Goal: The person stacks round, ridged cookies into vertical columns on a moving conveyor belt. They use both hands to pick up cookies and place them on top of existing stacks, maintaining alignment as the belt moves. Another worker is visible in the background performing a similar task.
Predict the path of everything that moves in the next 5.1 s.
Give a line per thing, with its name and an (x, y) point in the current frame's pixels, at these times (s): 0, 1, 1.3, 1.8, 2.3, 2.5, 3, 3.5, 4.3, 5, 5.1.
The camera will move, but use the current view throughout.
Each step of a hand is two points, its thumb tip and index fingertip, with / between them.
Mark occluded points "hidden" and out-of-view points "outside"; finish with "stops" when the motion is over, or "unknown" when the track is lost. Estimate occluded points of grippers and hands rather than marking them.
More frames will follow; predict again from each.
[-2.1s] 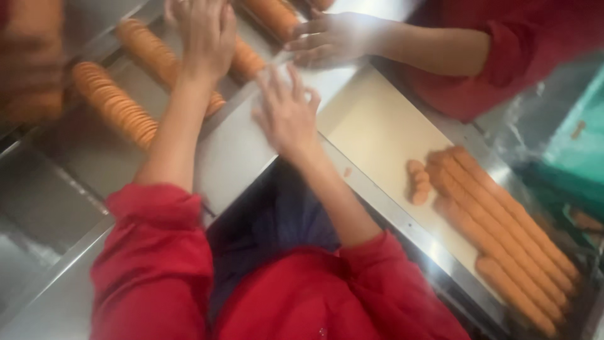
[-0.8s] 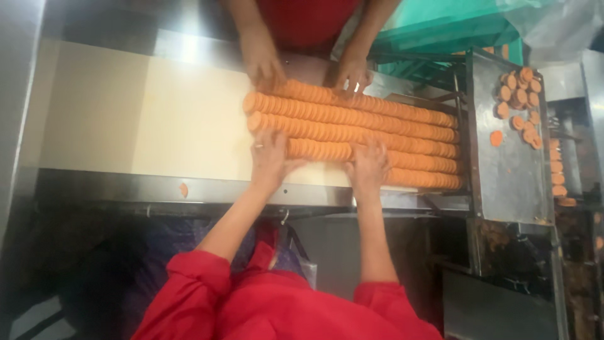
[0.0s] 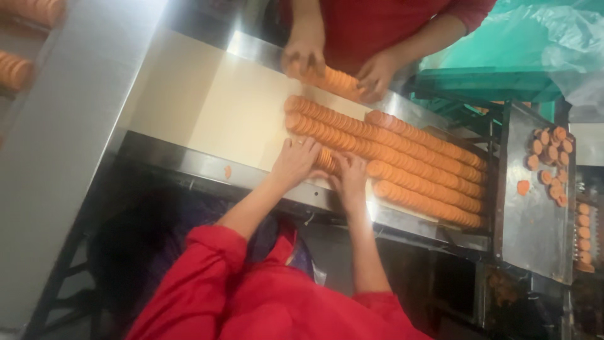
stack of round orange cookies: (326, 159) outside outside hidden hidden hidden hidden hidden hidden hidden hidden
stack of round orange cookies: (413, 200) (413, 200) (413, 200) (413, 200) (413, 200) (413, 200) (397, 181) (315, 186) outside outside hidden
left hand: (323, 175)/(315, 146) (31, 53)/(9, 28) outside (52, 80)/(59, 76) (266, 138)/(265, 121) (312, 185)/(316, 173) (365, 196)/(369, 160) (294, 181)/(297, 167) outside (233, 155)/(238, 142) (255, 153)/(260, 148)
right hand: (328, 176)/(334, 153) (71, 91)/(29, 36) (39, 121)/(25, 84) (231, 188)/(223, 162) (433, 211)/(455, 198) (433, 209)/(453, 195) (422, 204)/(430, 186) (330, 200)/(333, 176) outside (257, 177)/(267, 151) (292, 179)/(304, 155)

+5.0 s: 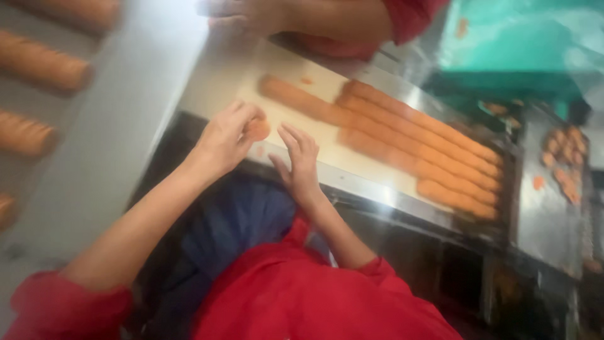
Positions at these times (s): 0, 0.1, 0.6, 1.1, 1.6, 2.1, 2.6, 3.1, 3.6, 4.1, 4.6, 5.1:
stack of round orange cookies: (377, 151) (377, 151) (378, 149) (355, 148) (296, 135) (10, 36) (27, 73) hidden hidden hidden hidden hidden
stack of round orange cookies: (453, 198) (453, 198) (453, 198) (453, 198) (453, 198) (453, 198) (453, 198) (453, 198) (453, 198) (425, 170) (410, 170) (393, 172)
left hand: (253, 132)/(258, 120) (273, 133)/(278, 128) (337, 138)/(339, 126) (321, 151)/(331, 133) (274, 126)/(281, 111) outside (164, 84)/(163, 75) (330, 135)/(332, 125) (385, 164)/(387, 163) (382, 170)/(402, 155) (382, 176)/(395, 156) (362, 154)/(367, 139)
right hand: (274, 157)/(284, 130) (307, 163)/(319, 139) (397, 174)/(417, 156) (372, 172)/(381, 151) (310, 151)/(318, 130) (95, 82)/(60, 34) (180, 117)/(177, 77) (360, 162)/(378, 142) (462, 207)/(482, 192) (445, 195)/(455, 176) (414, 190)/(425, 167) (381, 187)/(395, 167)

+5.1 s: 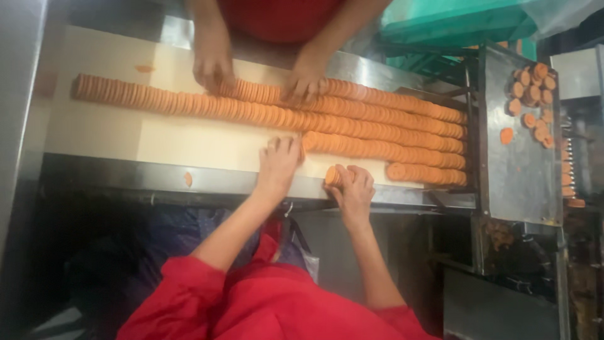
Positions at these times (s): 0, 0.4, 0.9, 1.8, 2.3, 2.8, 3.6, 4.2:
stack of round orange cookies: (334, 177) (329, 179) (177, 164) outside outside hidden hidden hidden
stack of round orange cookies: (342, 145) (342, 145) (342, 145) (342, 145) (342, 145) (342, 145) (296, 150) (169, 137)
left hand: (301, 160)/(301, 143) (301, 152)/(305, 138) (182, 164)/(177, 140) outside outside (156, 218)/(149, 208) (269, 164)/(270, 132) (134, 145)/(125, 123)
right hand: (328, 189)/(337, 167) (326, 190)/(334, 168) (203, 165)/(192, 142) outside outside (299, 181)/(307, 163) (320, 171)/(323, 147) (191, 159)/(189, 132)

